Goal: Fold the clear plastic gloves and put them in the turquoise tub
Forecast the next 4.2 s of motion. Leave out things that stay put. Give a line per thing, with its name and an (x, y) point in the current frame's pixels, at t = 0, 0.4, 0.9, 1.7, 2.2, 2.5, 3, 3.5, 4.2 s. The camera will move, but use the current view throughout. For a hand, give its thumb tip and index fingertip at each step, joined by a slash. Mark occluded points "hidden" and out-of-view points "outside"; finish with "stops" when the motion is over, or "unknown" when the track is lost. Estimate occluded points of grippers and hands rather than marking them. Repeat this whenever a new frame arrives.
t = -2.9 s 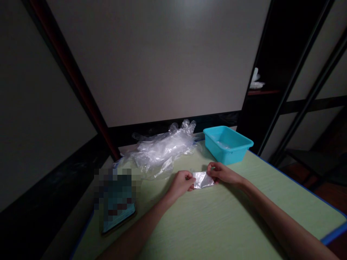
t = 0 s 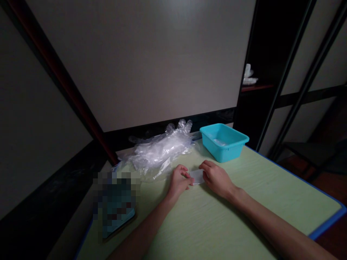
left hand: (193, 180)/(188, 171) (192, 179)/(188, 171) (189, 175)/(188, 172) (210, 200)/(201, 177) (206, 198)/(200, 176) (202, 194)/(199, 178) (200, 192)/(199, 176) (194, 176)/(192, 182) (195, 173)/(194, 176)
right hand: (206, 174)/(199, 172) (196, 189)/(191, 173) (195, 192)/(192, 171) (196, 194)/(195, 172) (200, 195)/(198, 170) (205, 187)/(201, 182) (204, 181)/(197, 178) (200, 171)/(202, 173) (200, 175)/(197, 170)

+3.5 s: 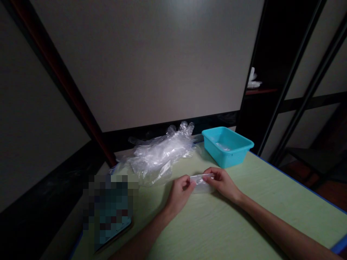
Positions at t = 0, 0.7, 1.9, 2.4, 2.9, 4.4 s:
clear plastic glove: (201, 183) (199, 182) (204, 183) (199, 179) (196, 177) (222, 136)
left hand: (196, 182)/(194, 188) (197, 178)/(195, 181) (200, 188)/(202, 183) (198, 187)/(199, 175) (196, 185)/(196, 170) (209, 143)/(209, 142)
right hand: (202, 177)/(204, 179) (202, 181)/(199, 175) (205, 181)/(206, 161) (205, 179)/(202, 163) (202, 183)/(197, 174) (229, 134)/(222, 131)

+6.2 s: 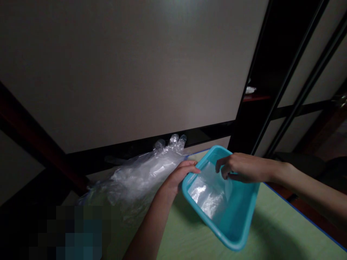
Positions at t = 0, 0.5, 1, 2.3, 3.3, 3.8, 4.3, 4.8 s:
clear plastic glove: (216, 181) (220, 188) (208, 186) (211, 184) (221, 171) (221, 171) (221, 171) hidden
turquoise plastic tub: (222, 197) (223, 199) (223, 201) (225, 200) (220, 170) (221, 169) (223, 164) (227, 163)
left hand: (199, 173)/(197, 171) (200, 174)/(197, 172) (200, 175)/(198, 173) (202, 175)/(198, 172) (211, 169)/(210, 171) (212, 170)/(210, 173) (213, 184)/(213, 178) (165, 221)/(168, 201)
right hand: (229, 177)/(226, 184) (226, 184)/(225, 187) (219, 201)/(212, 205) (214, 217)/(207, 211) (222, 166)/(218, 164) (232, 164)/(225, 160) (236, 162)/(232, 160) (217, 184)/(209, 178)

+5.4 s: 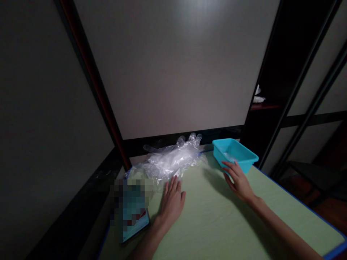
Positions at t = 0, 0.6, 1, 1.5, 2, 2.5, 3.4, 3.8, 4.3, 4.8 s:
clear plastic glove: (175, 170) (193, 187) (206, 202) (208, 209) (216, 218) (217, 222) stops
left hand: (183, 192)/(182, 182) (215, 233)/(216, 203) (213, 237)/(225, 221) (218, 227)/(224, 215) (226, 241)/(230, 229) (215, 226)/(214, 203) (205, 211)/(202, 190) unknown
right hand: (225, 174)/(220, 170) (212, 182)/(207, 176) (217, 178)/(215, 177) (213, 200)/(203, 199) (216, 187)/(208, 181) (214, 188)/(205, 185) (210, 193)/(203, 181) unknown

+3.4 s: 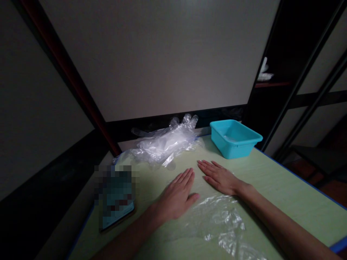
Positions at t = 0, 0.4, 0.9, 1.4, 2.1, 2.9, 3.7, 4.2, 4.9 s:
clear plastic glove: (207, 207) (207, 207) (207, 206) (209, 207) (207, 205) (201, 198) (200, 197) stops

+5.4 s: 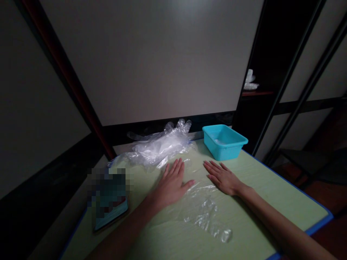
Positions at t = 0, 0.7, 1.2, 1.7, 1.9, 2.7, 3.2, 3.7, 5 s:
left hand: (196, 181)/(187, 163) (208, 182)/(199, 166) (184, 190)/(178, 171) (184, 190)/(179, 171) (184, 189)/(179, 171) (184, 189)/(179, 171) (184, 189)/(179, 171) (183, 189)/(178, 170) (194, 190)/(188, 167)
right hand: (208, 176)/(203, 164) (209, 176)/(204, 164) (209, 174)/(204, 164) (215, 179)/(209, 183) (211, 187)/(204, 193) (215, 182)/(213, 187) (216, 199)/(211, 177) unknown

